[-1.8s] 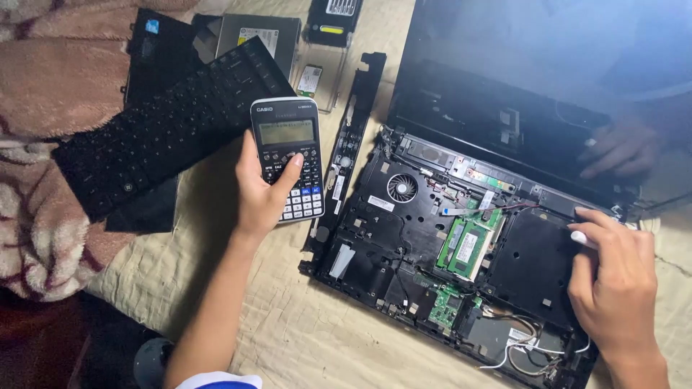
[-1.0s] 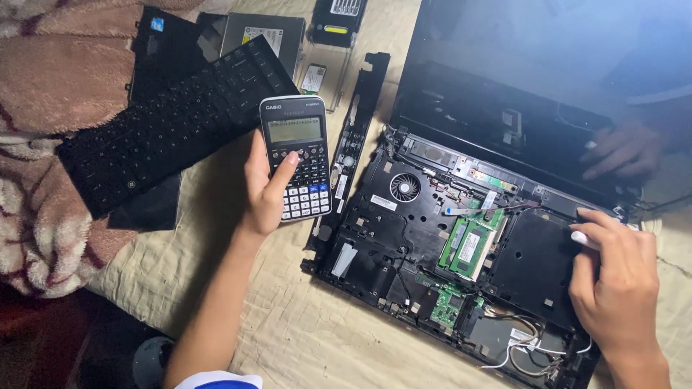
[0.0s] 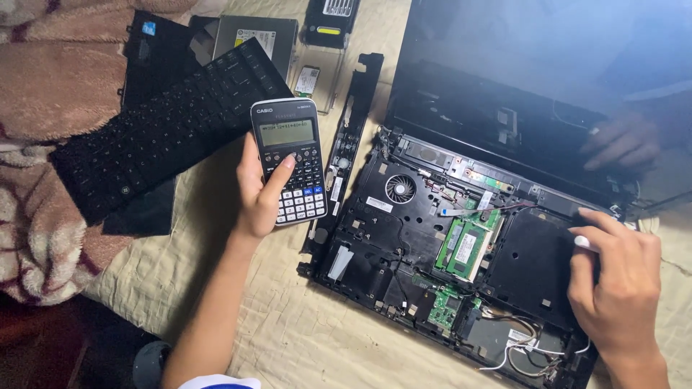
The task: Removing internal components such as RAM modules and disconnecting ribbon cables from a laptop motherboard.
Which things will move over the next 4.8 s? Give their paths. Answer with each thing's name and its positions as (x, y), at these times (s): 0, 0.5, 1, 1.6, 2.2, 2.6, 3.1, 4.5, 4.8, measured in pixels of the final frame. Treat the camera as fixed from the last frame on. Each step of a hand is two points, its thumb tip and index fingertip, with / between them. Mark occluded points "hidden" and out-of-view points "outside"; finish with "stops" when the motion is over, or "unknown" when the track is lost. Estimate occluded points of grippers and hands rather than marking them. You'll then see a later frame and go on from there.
Casio scientific calculator: (289, 161) (302, 161) (301, 160) (303, 163) (301, 164) (302, 164) (302, 165) (289, 165) (291, 165)
left hand: (289, 162)/(287, 129) (322, 196)/(294, 127) (320, 194)/(293, 125) (322, 196)/(293, 126) (320, 197)/(290, 127) (319, 196)/(291, 127) (320, 197)/(295, 128) (295, 165)/(286, 134) (295, 163)/(286, 130)

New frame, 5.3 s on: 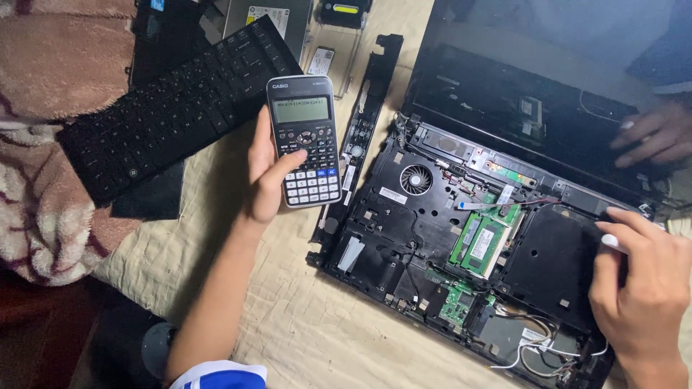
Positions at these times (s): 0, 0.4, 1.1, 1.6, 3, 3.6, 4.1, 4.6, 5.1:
Casio scientific calculator: (305, 140) (315, 142) (317, 141) (312, 145) (316, 155) stops
left hand: (300, 157)/(297, 102) (333, 183)/(272, 89) (344, 185)/(277, 92) (308, 142)/(294, 107) (325, 146)/(286, 92) (562, 221)/(597, 195) (571, 218)/(628, 178) (560, 219)/(596, 189) (524, 180)/(548, 156)
right hand: (609, 249)/(605, 228) (604, 248)/(600, 227) (603, 250)/(596, 227) (602, 251)/(597, 226) (607, 246)/(600, 223) (611, 244)/(610, 224) (622, 242)/(616, 226) (632, 242)/(616, 227) (620, 238)/(609, 226)

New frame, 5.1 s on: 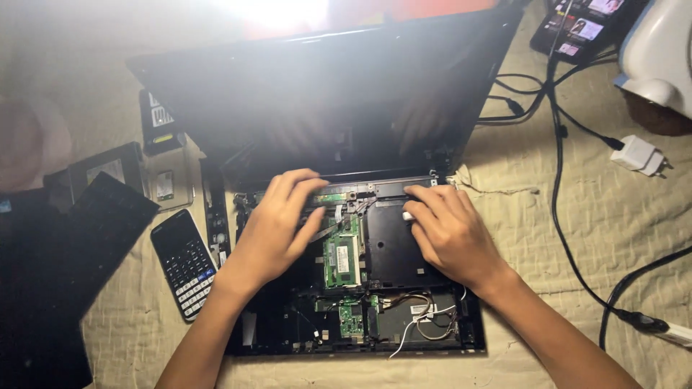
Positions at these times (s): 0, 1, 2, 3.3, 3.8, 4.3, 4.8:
white-handled screwdriver: (408, 216) (351, 227) hidden hidden (377, 246) (374, 282) (389, 259)
left hand: (318, 209)/(326, 183) (289, 220)/(297, 203) (284, 213)/(280, 213) (342, 271)/(331, 248) (319, 250)/(337, 239) (320, 251)/(335, 240) (340, 265)/(334, 242)
right hand: (416, 210)/(406, 206) (335, 222)/(330, 210) (360, 245)/(347, 238) (365, 257)/(351, 239) (363, 250)/(358, 247) (361, 285)/(357, 289) (379, 264)/(372, 263)

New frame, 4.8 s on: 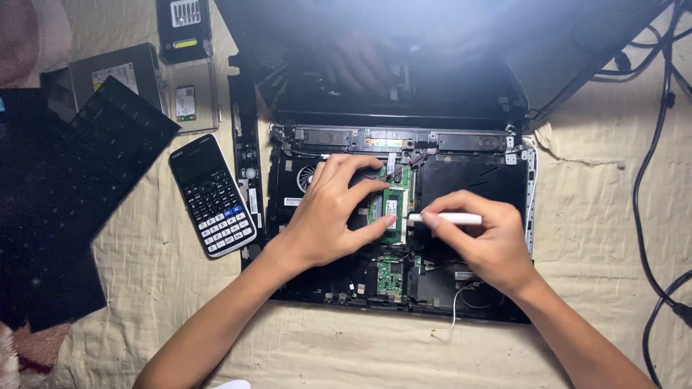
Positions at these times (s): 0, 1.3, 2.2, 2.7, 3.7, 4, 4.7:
white-handled screwdriver: (446, 218) (414, 242) (426, 182) (398, 240) (432, 216) stops
left hand: (390, 218)/(385, 192) (352, 200)/(339, 200) (350, 192)/(340, 202) (351, 197)/(341, 206) (368, 232)/(369, 216) (373, 232)/(372, 214) (378, 235)/(376, 204)
right hand: (432, 222)/(425, 220) (403, 248)/(398, 240) (421, 181)/(416, 173) (402, 234)/(398, 239) (416, 212)/(412, 219) stops

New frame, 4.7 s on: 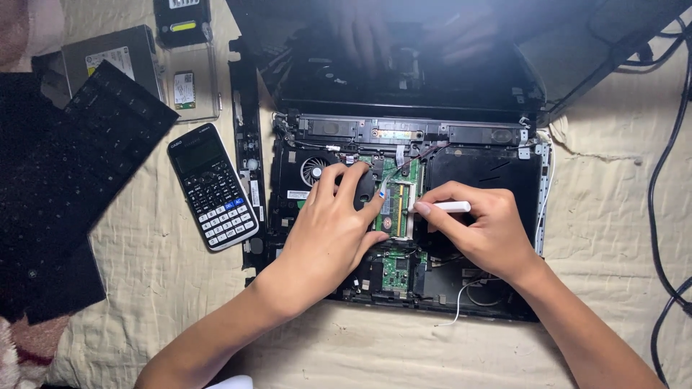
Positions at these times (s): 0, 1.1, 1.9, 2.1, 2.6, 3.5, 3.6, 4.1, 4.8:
green RAM module with orange sticker: (391, 210) (390, 197) (392, 195) (393, 196) (392, 194) (157, 129) (196, 145) (302, 159) (168, 138)
left hand: (382, 229)/(380, 197) (396, 213)/(375, 196) (392, 207)/(374, 196) (391, 211)/(375, 199) (388, 199)/(373, 195) (151, 112)/(148, 108) (196, 133)/(198, 123) (282, 153)/(311, 144) (132, 138)/(165, 113)
right hand: (426, 204)/(418, 211) (426, 200)/(418, 209) (431, 196)/(422, 205) (431, 196)/(422, 205) (431, 196)/(423, 205) (439, 192)/(430, 195) (439, 193)/(430, 196) (432, 191)/(422, 202) (426, 198)/(418, 200)

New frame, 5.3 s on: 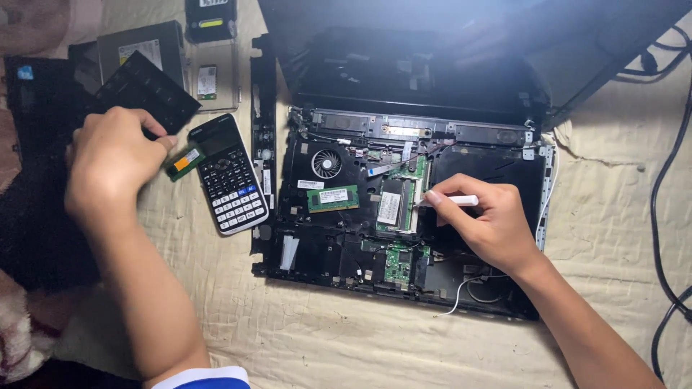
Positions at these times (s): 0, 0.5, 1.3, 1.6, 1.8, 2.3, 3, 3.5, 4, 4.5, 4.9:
green RAM module with white label: (333, 198) (338, 200) (172, 165) (180, 164) (180, 164) (180, 164) (180, 164) (180, 164) (180, 164) (180, 164) hidden
left hand: (166, 144)/(156, 141) (337, 213)/(329, 192) (168, 174)/(167, 144) (193, 105)/(182, 86) (242, 105)/(237, 99) (236, 116)/(231, 89) (237, 98)/(229, 93) (300, 112)/(304, 120) (232, 113)/(229, 121) (190, 101)/(185, 75) (224, 129)/(230, 110)
right hand: (432, 202)/(429, 201) (432, 203)/(424, 207) (429, 206)/(424, 203) (430, 208)/(424, 204) (428, 207)/(424, 203) (429, 207)/(425, 204) (429, 208)/(425, 205) (433, 203)/(423, 196) (429, 208)/(425, 182) stops

